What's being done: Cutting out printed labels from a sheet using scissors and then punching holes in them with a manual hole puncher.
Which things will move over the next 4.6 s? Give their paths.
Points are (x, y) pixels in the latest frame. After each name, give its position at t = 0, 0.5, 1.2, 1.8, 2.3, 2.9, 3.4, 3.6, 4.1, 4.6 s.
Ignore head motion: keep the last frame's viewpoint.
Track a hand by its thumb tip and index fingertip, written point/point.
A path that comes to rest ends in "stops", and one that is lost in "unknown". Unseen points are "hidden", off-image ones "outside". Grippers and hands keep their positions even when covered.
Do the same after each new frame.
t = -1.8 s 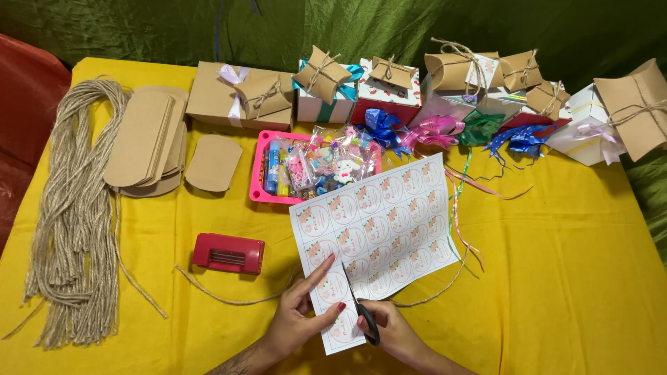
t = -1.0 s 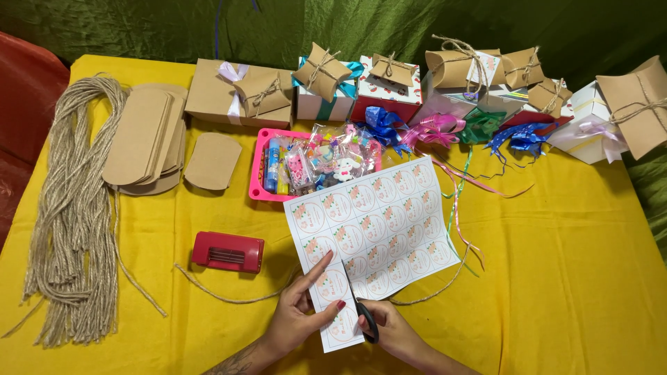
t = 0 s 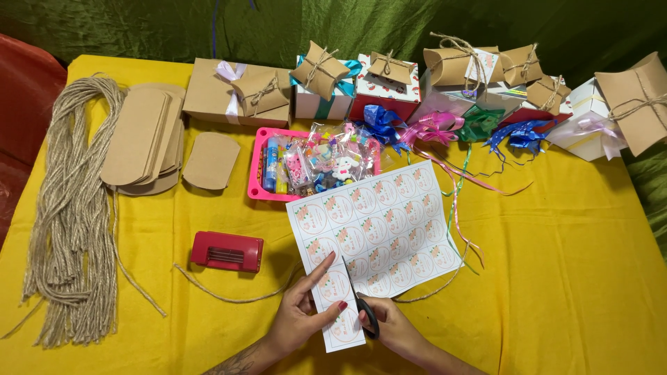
black-handled scissors: (359, 303) (390, 336) (360, 302) (352, 303) (351, 304) (352, 303) (352, 301) (352, 301) (350, 299) (343, 298)
sheet of printed floral labels: (375, 234) (368, 236) (344, 266) (346, 268) (347, 270) (346, 272) (349, 274) (350, 274) (353, 278) (355, 281)
left hand: (343, 305)/(332, 255) (310, 266)/(312, 231) (309, 300)/(321, 256) (314, 308)/(325, 264) (311, 311)/(324, 265) (310, 312)/(323, 267) (311, 313)/(326, 268) (311, 313)/(325, 266) (311, 308)/(323, 259) (312, 305)/(324, 257)
right hand: (359, 312)/(359, 324) (414, 352)/(392, 362) (369, 317)/(370, 323) (365, 320)/(363, 323) (356, 324)/(369, 320) (360, 324)/(370, 321) (360, 325)/(372, 318) (358, 323)/(370, 321) (361, 315)/(367, 320) (352, 311)/(359, 318)

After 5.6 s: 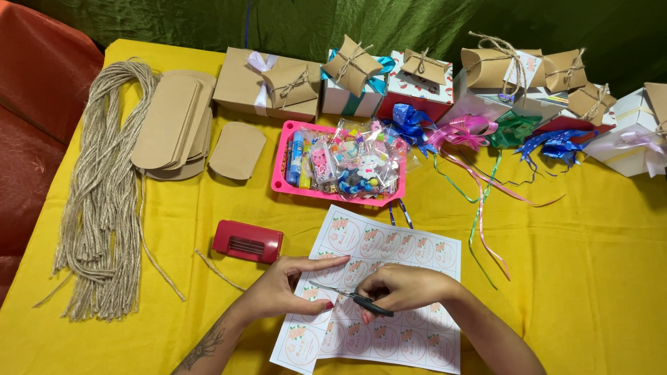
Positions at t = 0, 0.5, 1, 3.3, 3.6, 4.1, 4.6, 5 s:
black-handled scissors: (355, 298) (355, 299) (355, 300) outside (475, 264) (473, 224) (424, 295) (413, 297)
sheet of printed floral labels: (375, 289) (377, 291) (377, 291) (131, 225) stops
two-label paper piece: hidden hidden hidden (216, 357) (377, 262) (406, 243) (381, 202) (387, 209)
left hand: (330, 307)/(345, 260) (332, 311)/(348, 263) (333, 312)/(349, 264) (220, 331)/(201, 326) (354, 250)/(337, 230) (385, 255)/(423, 236) (386, 231)/(388, 190) (401, 246)/(398, 200)
right hand: (359, 322)/(377, 317) (360, 323)/(371, 321) (360, 320)/(364, 324) outside (433, 276)/(447, 251) (433, 225)/(454, 205) (406, 313)/(388, 309) (399, 322)/(389, 315)

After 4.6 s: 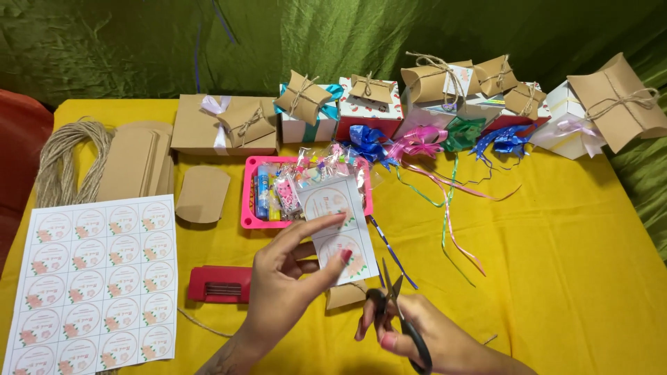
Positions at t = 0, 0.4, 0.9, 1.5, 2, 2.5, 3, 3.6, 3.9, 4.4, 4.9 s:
two-label paper piece: (339, 231) (344, 238) (346, 240) (348, 241) (349, 242) (349, 242) (345, 241) (345, 242) (343, 242) (341, 241) (346, 248)
left hand: (348, 259)/(343, 219) (364, 271)/(353, 228) (366, 281)/(356, 228) (368, 284)/(357, 230) (370, 284)/(358, 230) (370, 285)/(359, 231) (367, 283)/(355, 229) (368, 285)/(353, 232) (368, 284)/(352, 231) (366, 283)/(349, 228) (371, 288)/(354, 234)
right hand: (379, 335)/(365, 331) (375, 345)/(368, 336) (380, 338)/(376, 340) (383, 341)/(378, 340) (386, 344)/(378, 340) (386, 345)/(377, 338) (380, 340)/(385, 343) (382, 336)/(391, 344) (381, 333)/(394, 342) stops

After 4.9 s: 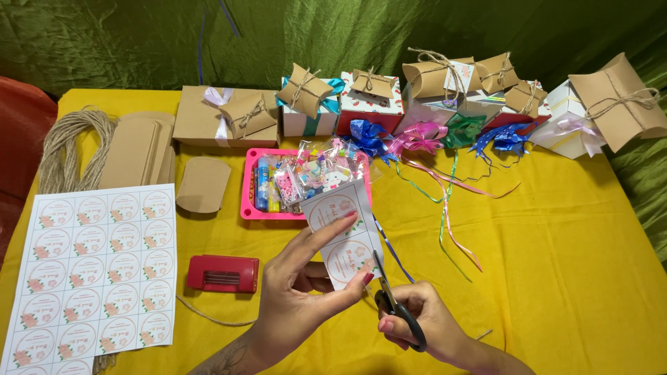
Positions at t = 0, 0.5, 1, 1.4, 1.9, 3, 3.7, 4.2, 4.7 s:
black-handled scissors: (392, 300) (393, 299) (393, 297) (396, 299) (396, 298) (402, 299) (406, 298) stops
two-label paper piece: (343, 234) (346, 237) (344, 236) (354, 243) (354, 245) (364, 254) (369, 259) (373, 263) (375, 265)
left hand: (367, 275)/(351, 220) (370, 275)/(357, 223) (369, 276)/(355, 222) (376, 283)/(365, 231) (376, 284)/(365, 231) (385, 292)/(376, 239) (388, 299)/(381, 244) (395, 300)/(387, 246) (396, 300)/(389, 248)
right hand: (379, 323)/(393, 329) (380, 320)/(392, 328) (379, 317)/(397, 325) (384, 319)/(397, 326) (381, 317)/(398, 327) (389, 315)/(402, 324) (393, 316)/(402, 323) (395, 314)/(391, 318) (393, 309)/(395, 318)

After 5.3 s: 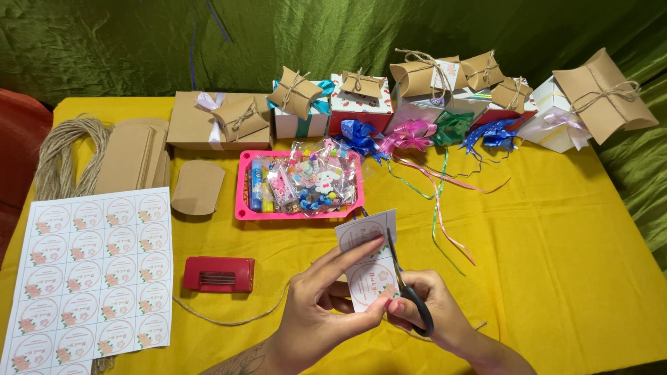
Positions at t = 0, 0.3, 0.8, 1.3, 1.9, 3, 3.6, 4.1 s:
black-handled scissors: (403, 286) (402, 287) (406, 294) (391, 304) (391, 303) (387, 304) (386, 292) (386, 288)
two-label paper piece: (368, 260) (368, 261) (370, 274) (356, 283) (356, 277) (352, 288) (353, 281) (354, 279)
left hand: (390, 297)/(380, 242) (390, 297)/(380, 242) (365, 298)/(376, 261) (368, 289)/(367, 253) (367, 282)/(364, 250) (358, 281)/(361, 257) (361, 273)/(362, 248) (362, 269)/(365, 246)
right hand: (390, 303)/(396, 312) (387, 301)/(394, 313) (394, 318)/(406, 321) (381, 330)/(386, 329) (379, 323)/(384, 326) (372, 326)/(382, 327) (370, 310)/(380, 317) (368, 301)/(380, 311)

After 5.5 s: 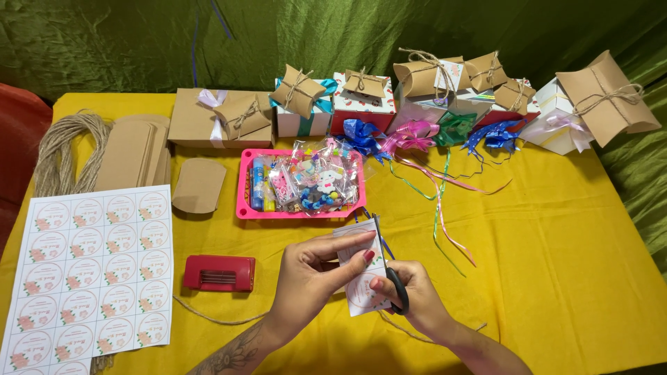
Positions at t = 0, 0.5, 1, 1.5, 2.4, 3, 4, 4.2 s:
black-handled scissors: (389, 273) (383, 253) (389, 240) (333, 229) (378, 295) (383, 328) (376, 327) (376, 328)
two-label paper piece: (362, 267) (324, 237) (281, 250) (269, 244) (301, 285) (306, 321) (305, 311) (306, 312)
left hand: (370, 257)/(372, 236) (337, 233)/(341, 209) (303, 231)/(295, 221) (283, 231)/(285, 215) (329, 263)/(325, 268) (346, 307)/(324, 310) (342, 309)/(332, 308) (341, 309)/(334, 308)
right hand: (370, 281)/(382, 295) (382, 260)/(388, 284) (370, 241)/(373, 238) (342, 239)/(339, 228) (382, 325)/(347, 304) (401, 359)/(398, 357) (396, 353)/(389, 356) (400, 355)/(390, 355)

